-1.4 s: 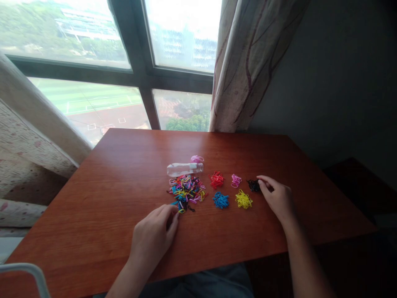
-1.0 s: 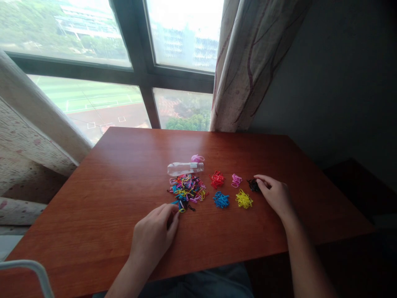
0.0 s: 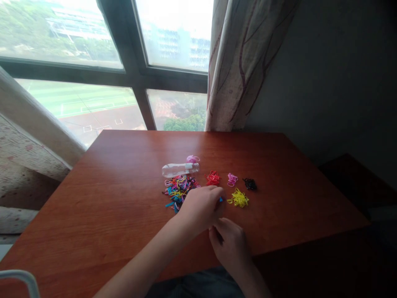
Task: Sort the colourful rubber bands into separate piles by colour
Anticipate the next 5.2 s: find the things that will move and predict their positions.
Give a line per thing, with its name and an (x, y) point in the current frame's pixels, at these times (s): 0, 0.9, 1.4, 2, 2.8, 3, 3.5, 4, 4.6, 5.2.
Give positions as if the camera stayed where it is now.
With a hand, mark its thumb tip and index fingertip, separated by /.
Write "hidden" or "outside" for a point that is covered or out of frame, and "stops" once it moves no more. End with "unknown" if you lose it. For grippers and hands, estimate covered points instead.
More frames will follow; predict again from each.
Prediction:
blue rubber band: hidden hidden hidden (177, 209) (172, 208) (171, 208) (171, 208) (166, 211) (180, 215) (215, 194)
left hand: (221, 203)/(222, 204) (219, 200)/(221, 203) (169, 221)/(172, 220) (175, 217)/(174, 216) (170, 212)/(170, 213) (168, 213)/(166, 213) (164, 212)/(164, 214) (160, 215)/(159, 217) (172, 218)/(173, 220) (209, 196)/(209, 198)
right hand: (215, 225)/(211, 233) (215, 224)/(208, 226) (206, 219)/(199, 216) (195, 215)/(190, 213) (196, 215)/(190, 215) (197, 216)/(190, 216) (196, 215)/(190, 215) (195, 216)/(190, 214) (196, 211)/(192, 213) (205, 219)/(200, 224)

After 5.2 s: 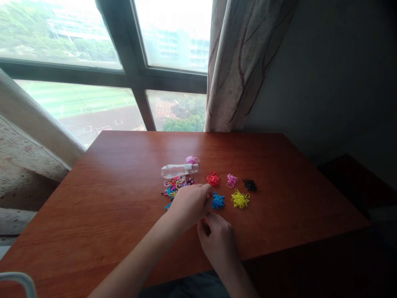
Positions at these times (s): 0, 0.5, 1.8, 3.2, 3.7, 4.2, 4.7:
left hand: (209, 197)/(209, 199) (191, 199)/(194, 200) (166, 219)/(169, 216) (165, 216)/(167, 213) (164, 217)/(166, 215) (164, 216)/(165, 215) (162, 214)/(162, 212)
right hand: (205, 221)/(200, 226) (201, 220)/(194, 217) (262, 188)/(262, 189) (203, 216)/(197, 218) stops

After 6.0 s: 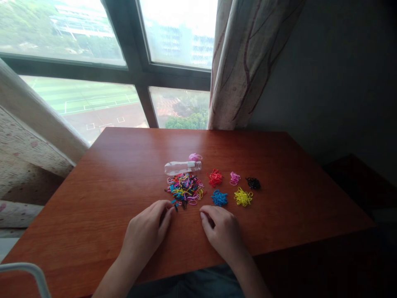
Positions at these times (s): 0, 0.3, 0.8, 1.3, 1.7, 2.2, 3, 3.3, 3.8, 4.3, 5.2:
blue rubber band: (174, 204) (179, 200) (223, 197) hidden hidden hidden hidden hidden hidden hidden hidden
black rubber band: hidden hidden hidden hidden (178, 208) (177, 206) (226, 197) (265, 186) (260, 183) (260, 179) hidden
left hand: (171, 210)/(171, 211) (175, 206)/(175, 206) (219, 195)/(217, 197) (178, 202)/(179, 203) (171, 211)/(172, 209) stops
right hand: (206, 214)/(200, 216) (205, 214)/(199, 215) (209, 218)/(205, 223) (205, 216)/(199, 217) (190, 215)/(189, 214) (179, 211)/(180, 213) (227, 205)/(226, 208) (265, 190)/(267, 193) (264, 186)/(264, 187) (264, 183)/(264, 181) (257, 190)/(254, 190)

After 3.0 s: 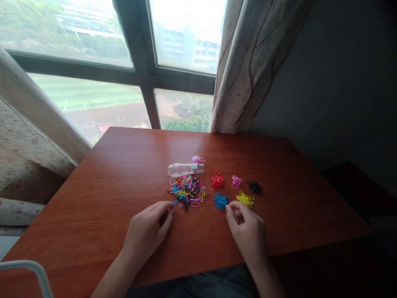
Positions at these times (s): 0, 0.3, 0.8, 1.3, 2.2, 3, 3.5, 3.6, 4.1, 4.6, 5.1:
black rubber band: (228, 200) (266, 190) (262, 187) (261, 183) hidden hidden hidden hidden hidden hidden hidden
red rubber band: hidden hidden hidden hidden hidden hidden hidden hidden (182, 203) (221, 175) hidden
left hand: (172, 212)/(173, 210) (173, 211)/(173, 210) (173, 212)/(173, 210) (172, 212)/(174, 210) (173, 212)/(173, 211) (180, 213)/(182, 213) (177, 207)/(179, 204) (178, 206)/(179, 205) (178, 208)/(179, 207) (218, 177)/(218, 179) (201, 186)/(202, 186)
right hand: (229, 208)/(228, 211) (267, 194)/(268, 197) (266, 190)/(265, 192) (266, 187)/(265, 185) (259, 194)/(256, 194) (208, 217)/(204, 222) stops

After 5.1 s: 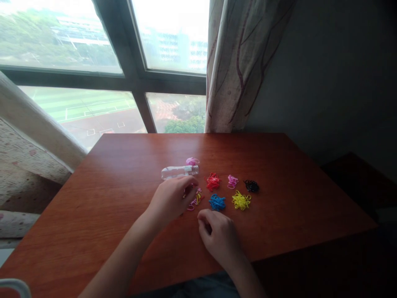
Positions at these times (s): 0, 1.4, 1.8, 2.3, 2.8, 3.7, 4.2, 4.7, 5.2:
black rubber band: hidden (181, 212) (200, 208) (259, 186) (259, 186) hidden hidden hidden hidden
pink rubber band: hidden hidden (189, 207) (189, 207) (189, 207) (189, 207) (190, 206) (191, 205) (222, 185)
left hand: (194, 189)/(196, 189) (172, 219)/(175, 218) (171, 220)/(175, 220) (172, 220)/(176, 220) (171, 221)/(175, 221) (176, 217)/(180, 217) (184, 209)/(187, 208) (185, 210)/(189, 210) (217, 187)/(217, 188)
right hand: (204, 221)/(199, 224) (187, 217)/(184, 220) (205, 214)/(203, 217) (263, 187)/(263, 187) (263, 187)/(262, 187) (201, 223)/(195, 225) stops

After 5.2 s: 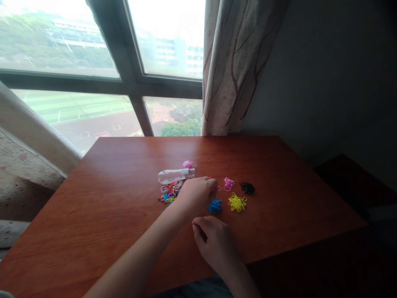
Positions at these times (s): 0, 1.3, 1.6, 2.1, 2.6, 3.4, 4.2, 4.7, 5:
black rubber band: hidden (175, 214) (175, 214) (176, 216) (189, 214) (254, 189) (254, 184) (247, 182) hidden
left hand: (213, 189)/(214, 191) (166, 224)/(170, 223) (165, 223)/(169, 221) (166, 223)/(170, 222) stops
right hand: (198, 226)/(194, 230) (197, 226)/(191, 229) (181, 225)/(180, 223) (184, 222)/(180, 225) (197, 218)/(194, 221) (258, 190)/(258, 191) (258, 186)/(257, 186) (252, 182)/(248, 182) (253, 183)/(250, 183)

